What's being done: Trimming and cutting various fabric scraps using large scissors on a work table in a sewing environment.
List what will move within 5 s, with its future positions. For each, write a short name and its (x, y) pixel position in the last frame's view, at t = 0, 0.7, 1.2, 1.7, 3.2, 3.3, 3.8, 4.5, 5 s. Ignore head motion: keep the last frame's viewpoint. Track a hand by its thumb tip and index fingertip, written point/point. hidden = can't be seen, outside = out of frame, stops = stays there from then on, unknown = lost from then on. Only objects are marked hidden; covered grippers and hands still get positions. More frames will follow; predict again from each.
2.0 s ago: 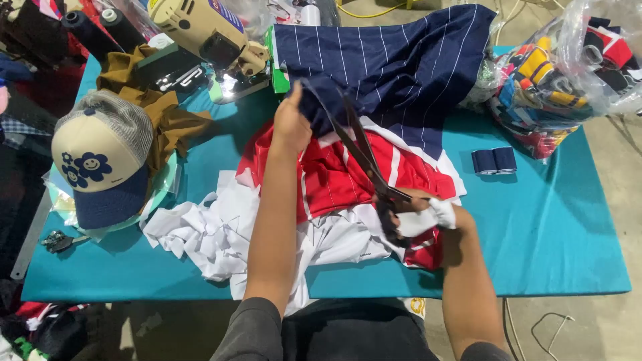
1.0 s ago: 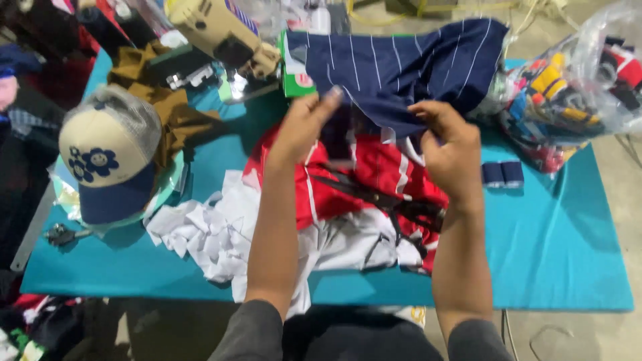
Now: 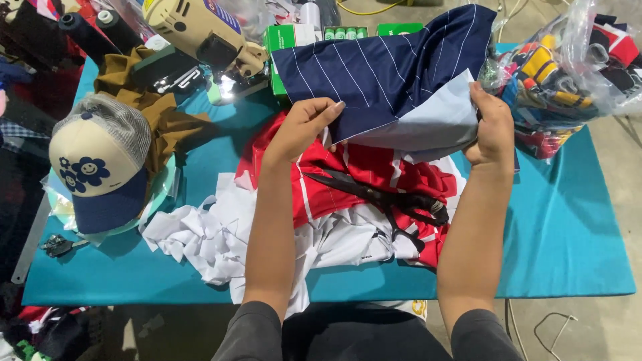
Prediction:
navy pinstriped fabric: (391, 85) (395, 86) (395, 84) (396, 85) (388, 90) (389, 82) (383, 78) (377, 90) (379, 90)
left hand: (339, 109)/(343, 121) (342, 100)/(345, 80) (363, 115)/(353, 70) (366, 119)/(357, 72) (353, 90)/(352, 86) (332, 92)/(330, 90) (292, 78)/(300, 74) (319, 109)/(315, 109) (350, 124)/(352, 119)
right hand: (475, 83)/(461, 95) (444, 96)/(440, 107) (451, 88)/(440, 98) (445, 95)/(438, 107) (372, 184)/(359, 154) (376, 145)/(372, 124) (401, 124)/(395, 120) (409, 137)/(414, 119) (437, 120)/(450, 109)

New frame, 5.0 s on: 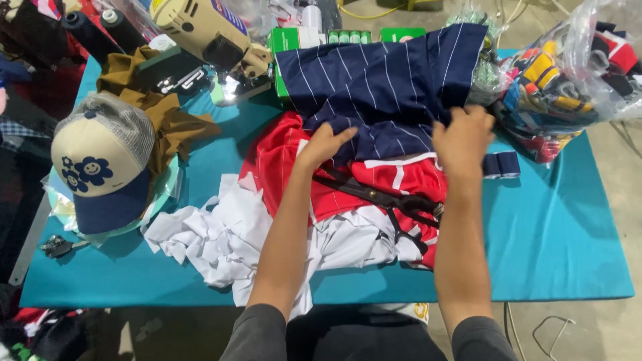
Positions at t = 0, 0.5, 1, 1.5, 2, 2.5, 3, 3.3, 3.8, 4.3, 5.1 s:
large black scissors: (379, 198) (379, 198) (379, 198) (379, 198) (379, 198) (379, 198) (382, 200) (389, 199) (405, 214) (397, 157) (387, 162)
navy pinstriped fabric: (383, 95) (390, 92) (393, 86) (384, 88) (384, 92) (384, 94) (386, 94) (385, 94) (385, 93) (377, 90) (380, 92)
left hand: (354, 128)/(355, 124) (347, 137)/(338, 140) (339, 114)/(340, 115) (332, 118)/(330, 121) (327, 133)/(324, 133) (331, 109)/(331, 100) (324, 102)/(326, 96) (323, 101)/(323, 95) (323, 106)/(321, 106) (334, 121)/(329, 126) (309, 105)/(313, 109)
right hand: (440, 125)/(453, 115) (311, 84)/(308, 72) (313, 46)/(313, 2) (382, 138)/(387, 135) (413, 192)/(414, 186) (427, 221)/(427, 205) (407, 242)/(411, 212) (413, 231)/(412, 212) (439, 233)/(426, 236) (412, 178)/(386, 191) (421, 190)/(383, 191)

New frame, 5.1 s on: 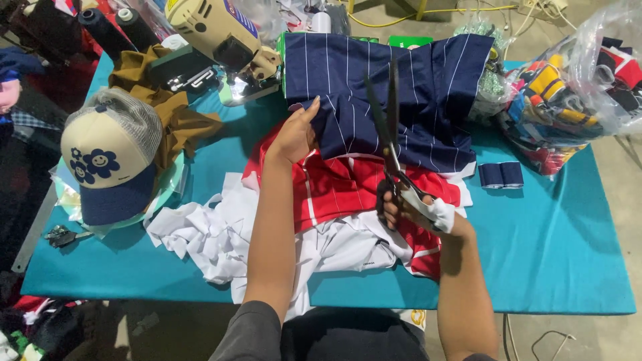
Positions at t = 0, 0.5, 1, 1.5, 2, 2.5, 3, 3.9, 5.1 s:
large black scissors: (391, 162) (386, 179) (383, 179) (374, 173) (371, 166) (364, 166) (361, 163) (360, 162) (354, 164)
left hand: (316, 106)/(320, 110) (335, 124)/(330, 94) (329, 131)/(328, 94) (343, 139)/(338, 93) (351, 157)/(354, 112) (342, 93)/(342, 113) (333, 96)/(341, 91) (327, 93)/(336, 112) (328, 97)/(339, 114)
right hand: (424, 193)/(386, 193) (428, 203)/(394, 201) (418, 204)/(389, 202) (397, 200)/(375, 199) (382, 196)/(364, 196) (384, 207)/(363, 203) (360, 200)/(355, 200) (373, 208)/(360, 209) (359, 207)/(352, 209)

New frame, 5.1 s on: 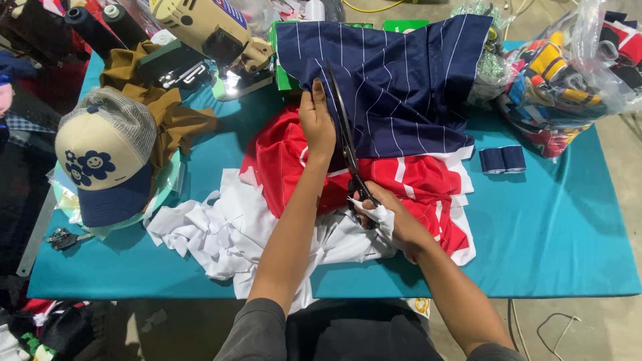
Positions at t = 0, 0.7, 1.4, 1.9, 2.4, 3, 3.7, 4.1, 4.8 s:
left hand: (320, 90)/(333, 106) (316, 87)/(330, 105) (314, 87)/(327, 108) (314, 87)/(326, 109) (309, 87)/(321, 100) (315, 86)/(321, 78) (313, 77)/(324, 102) (324, 90)/(332, 89) (307, 81)/(314, 92)
right hand: (356, 201)/(350, 203) (355, 200)/(353, 203) (352, 199)/(352, 206) (353, 198)/(352, 206) (360, 203)/(350, 205) (369, 206)/(352, 202) (363, 208)/(349, 207) stops

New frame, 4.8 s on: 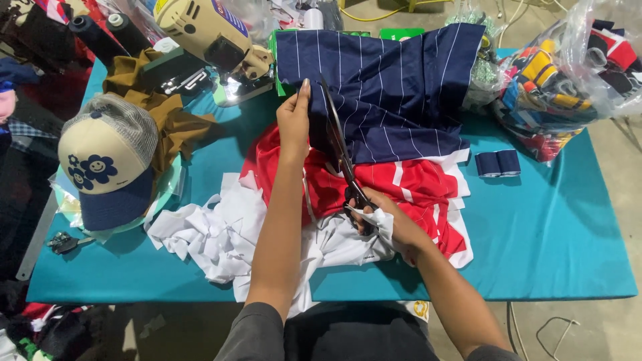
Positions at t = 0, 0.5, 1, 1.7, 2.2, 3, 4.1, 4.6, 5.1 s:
large black scissors: (346, 168) (344, 168) (349, 165) (353, 162) (353, 161) (352, 162) (351, 164) (394, 216) (383, 211)
left hand: (307, 88)/(314, 98) (312, 90)/(314, 115) (310, 91)/(315, 81) (313, 95)/(321, 84) (313, 94)/(320, 81) (312, 92)/(319, 78) (312, 95)/(316, 82) (301, 91)/(297, 79) (331, 123)/(329, 77)
right hand: (360, 209)/(350, 208) (356, 211)/(348, 211) (359, 210)/(348, 207) (363, 206)/(351, 204) (356, 202)/(348, 204) (352, 204)/(350, 205) (354, 201)/(349, 205) (425, 261)/(425, 245) (392, 191)/(398, 162)

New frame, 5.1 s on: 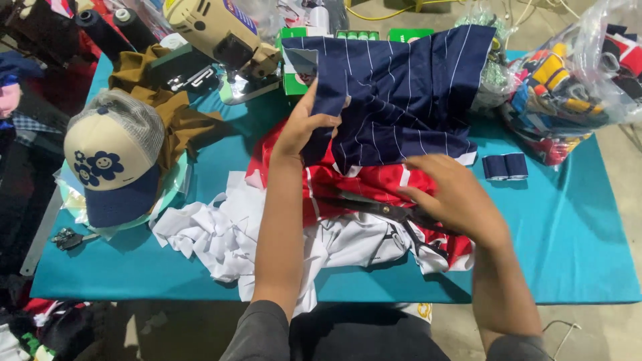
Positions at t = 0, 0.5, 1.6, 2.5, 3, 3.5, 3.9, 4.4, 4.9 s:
navy pinstriped fabric: (391, 98) (388, 93) (390, 84) (392, 80) (389, 80) (389, 82) (389, 82) (388, 82) (383, 103)
left hand: (339, 120)/(337, 74) (315, 92)/(302, 67) (329, 96)/(316, 71) (352, 117)/(337, 73) (350, 115)/(346, 101) (330, 89)/(328, 87) (345, 104)/(335, 85) (309, 74)/(311, 72) (344, 118)/(315, 135)
right hand: (399, 190)/(405, 161) (378, 128)/(373, 129) (414, 117)/(421, 122) (427, 119)/(431, 101) (442, 102)/(439, 113) (439, 103)/(436, 113) (445, 97)/(438, 118) (444, 102)/(445, 92) (408, 141)/(405, 144)

